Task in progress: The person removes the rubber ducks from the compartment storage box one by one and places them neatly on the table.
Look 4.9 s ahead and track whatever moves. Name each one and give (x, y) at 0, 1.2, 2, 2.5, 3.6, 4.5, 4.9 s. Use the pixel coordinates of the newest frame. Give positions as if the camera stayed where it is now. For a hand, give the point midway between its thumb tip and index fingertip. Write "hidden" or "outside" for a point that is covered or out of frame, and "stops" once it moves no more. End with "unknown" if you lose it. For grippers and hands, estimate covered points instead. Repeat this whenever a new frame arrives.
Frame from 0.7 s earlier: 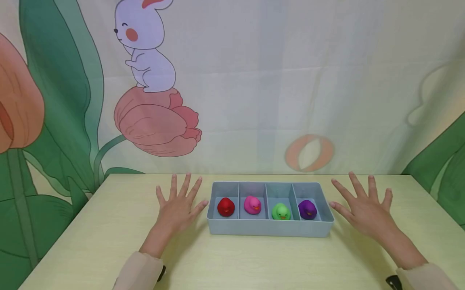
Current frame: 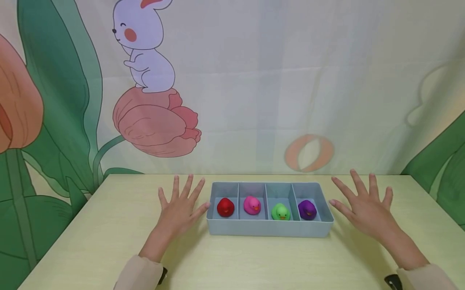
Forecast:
red rubber duck: (225, 207) (225, 207) (225, 207) (227, 208) (226, 202) (213, 185) (203, 182)
right hand: (324, 184) (317, 179) (313, 181) (312, 184) (308, 193) stops

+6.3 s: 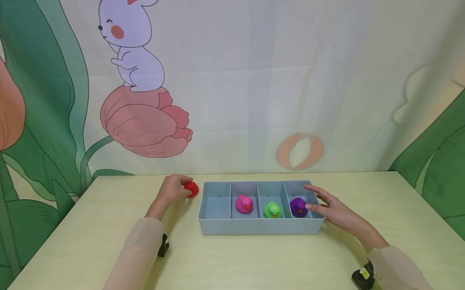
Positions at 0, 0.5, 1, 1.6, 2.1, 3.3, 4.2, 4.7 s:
left hand: (195, 182) (194, 182) (197, 179) (211, 184) (227, 189) (250, 195) stops

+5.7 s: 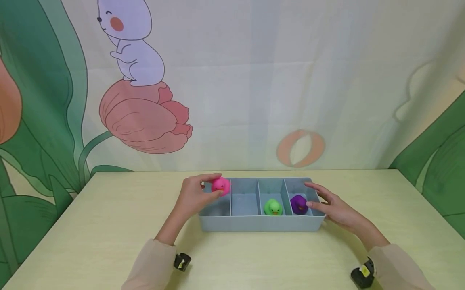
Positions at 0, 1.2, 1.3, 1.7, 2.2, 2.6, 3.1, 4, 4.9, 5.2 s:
pink rubber duck: (221, 186) (180, 184) (179, 184) (174, 186) stops
left hand: (223, 181) (184, 177) (182, 177) (179, 179) (179, 181) (180, 181) (181, 182) (191, 178) (224, 184) (236, 186)

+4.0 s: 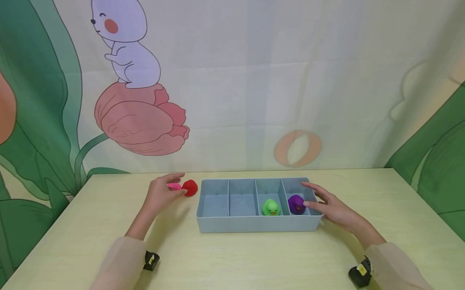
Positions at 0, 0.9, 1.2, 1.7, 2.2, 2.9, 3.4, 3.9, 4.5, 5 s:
green rubber duck: (271, 208) (271, 208) (271, 208) (271, 208) (271, 208) (271, 208) (273, 207) (272, 204) (270, 197) (259, 193)
left hand: (189, 179) (222, 185) (234, 187) (253, 191) (269, 198) (274, 200) (274, 201) (272, 196) (272, 191) (261, 187)

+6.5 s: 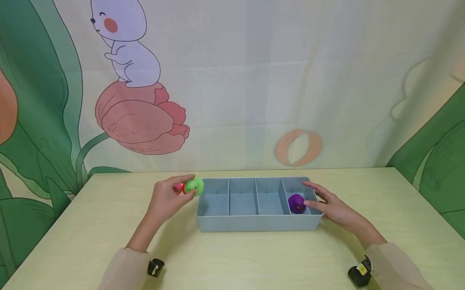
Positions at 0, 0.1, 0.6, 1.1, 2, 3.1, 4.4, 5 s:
green rubber duck: (194, 187) (192, 187) (187, 191) (186, 196) (187, 203) stops
left hand: (198, 182) (196, 182) (191, 185) (190, 189) (192, 194) (202, 185) (268, 189) (291, 191)

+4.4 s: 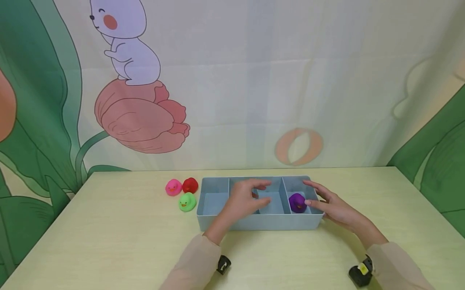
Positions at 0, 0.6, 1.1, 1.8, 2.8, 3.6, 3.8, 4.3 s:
purple rubber duck: (298, 203) (298, 203) (298, 203) (301, 202) (296, 190) (261, 181) (250, 182) (215, 182)
left hand: (268, 188) (291, 190) (299, 194) (298, 198) (295, 185) (261, 177) (250, 177) (217, 178)

